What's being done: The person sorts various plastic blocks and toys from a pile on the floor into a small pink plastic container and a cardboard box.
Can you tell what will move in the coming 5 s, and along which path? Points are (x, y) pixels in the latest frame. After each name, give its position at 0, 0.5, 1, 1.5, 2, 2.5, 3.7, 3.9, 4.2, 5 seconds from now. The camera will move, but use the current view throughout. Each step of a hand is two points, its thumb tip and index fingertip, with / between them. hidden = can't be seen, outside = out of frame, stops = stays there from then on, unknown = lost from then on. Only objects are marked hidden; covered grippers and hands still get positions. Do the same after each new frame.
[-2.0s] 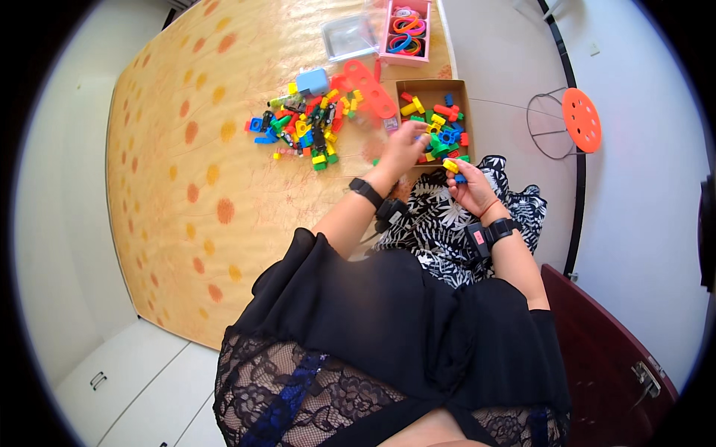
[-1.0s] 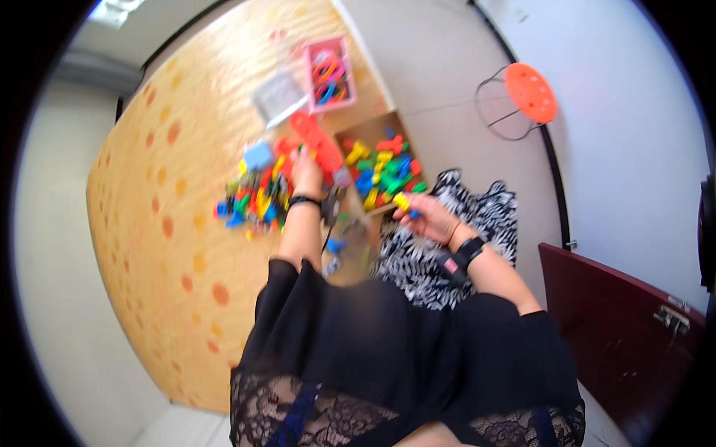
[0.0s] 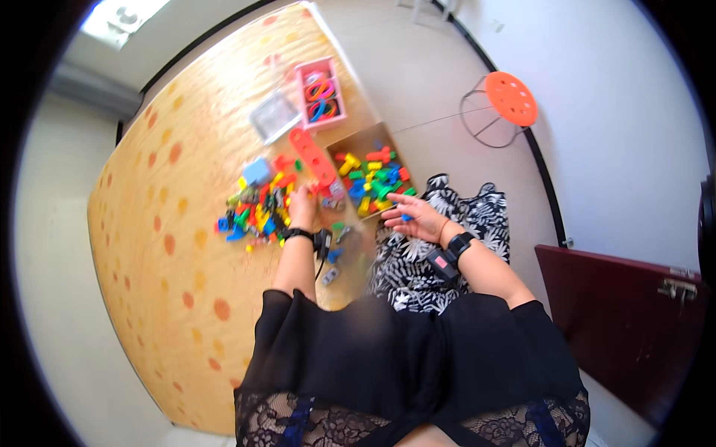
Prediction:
red plastic bolt: hidden hidden hidden hidden hidden hidden (300, 215) (300, 212) (303, 214) (397, 214)
left hand: (315, 196)/(307, 192) (365, 184)/(358, 175) (366, 172)/(359, 168) (400, 193)/(396, 189) (370, 184)/(366, 175) (289, 197)/(276, 187) (306, 220)/(304, 218) (298, 215)/(296, 210) (299, 215)/(297, 213) (402, 218)/(398, 208)

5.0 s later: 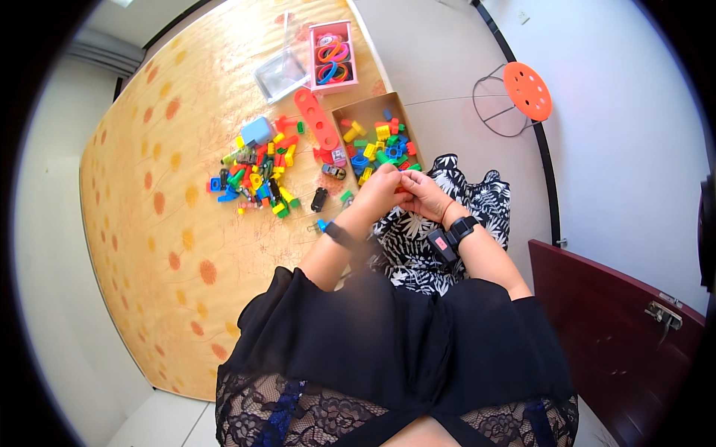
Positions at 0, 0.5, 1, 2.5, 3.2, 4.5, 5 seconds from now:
blue plastic bolt: (412, 191) (414, 192) (411, 194) (411, 191) (412, 191) (410, 190) (409, 160)
red plastic bolt: (401, 188) (406, 190) (404, 191) (404, 187) (371, 160) hidden hidden
handful of yellow and red bolts: hidden hidden hidden hidden hidden (293, 150) (309, 168)
left hand: (406, 192)/(402, 182) (335, 174)/(337, 167) (351, 193)/(346, 183) (382, 171)/(386, 165) (384, 161)/(378, 152) (309, 160)/(303, 146) (321, 170)/(311, 163)
right hand: (404, 176)/(396, 177) (406, 178)/(401, 176) (404, 178)/(398, 178) (406, 174)/(397, 175) (407, 172)/(395, 173) (407, 179)/(395, 175) (402, 163)/(403, 158)

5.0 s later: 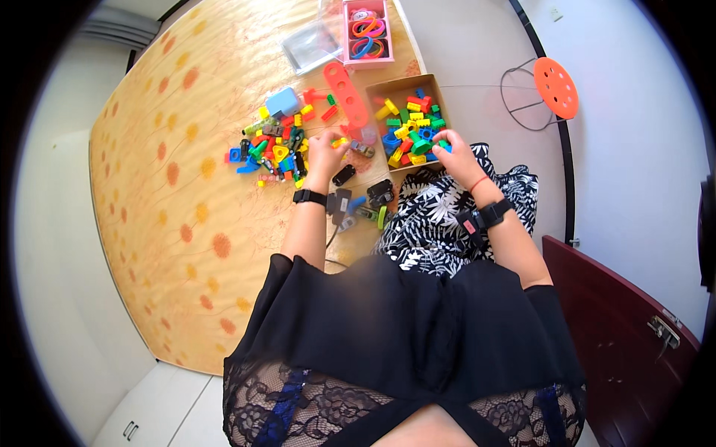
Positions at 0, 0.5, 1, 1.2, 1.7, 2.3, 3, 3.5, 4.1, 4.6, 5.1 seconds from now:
handful of yellow and red bolts: (338, 142) (394, 150) (426, 152) (439, 153) (433, 154) (444, 147) (448, 148) (445, 142) (441, 152) (441, 159) (443, 160)
left hand: (350, 145)/(340, 137) (403, 156)/(396, 144) (438, 157)/(433, 141) (443, 159)/(442, 142) (425, 141)/(427, 136) (429, 141)/(432, 131) (412, 141)/(414, 123) (314, 145)/(308, 136) (347, 154)/(343, 145) (330, 166)/(319, 153) (347, 173)/(345, 158)
right hand: (436, 147)/(437, 141) (430, 143)/(429, 132) (434, 133)/(418, 131) (445, 131)/(427, 130) (427, 141)/(419, 134) (431, 143)/(429, 134) (430, 144)/(434, 141) (431, 143)/(431, 136) (424, 151)/(424, 150) (425, 159)/(424, 159) (427, 158)/(425, 155)

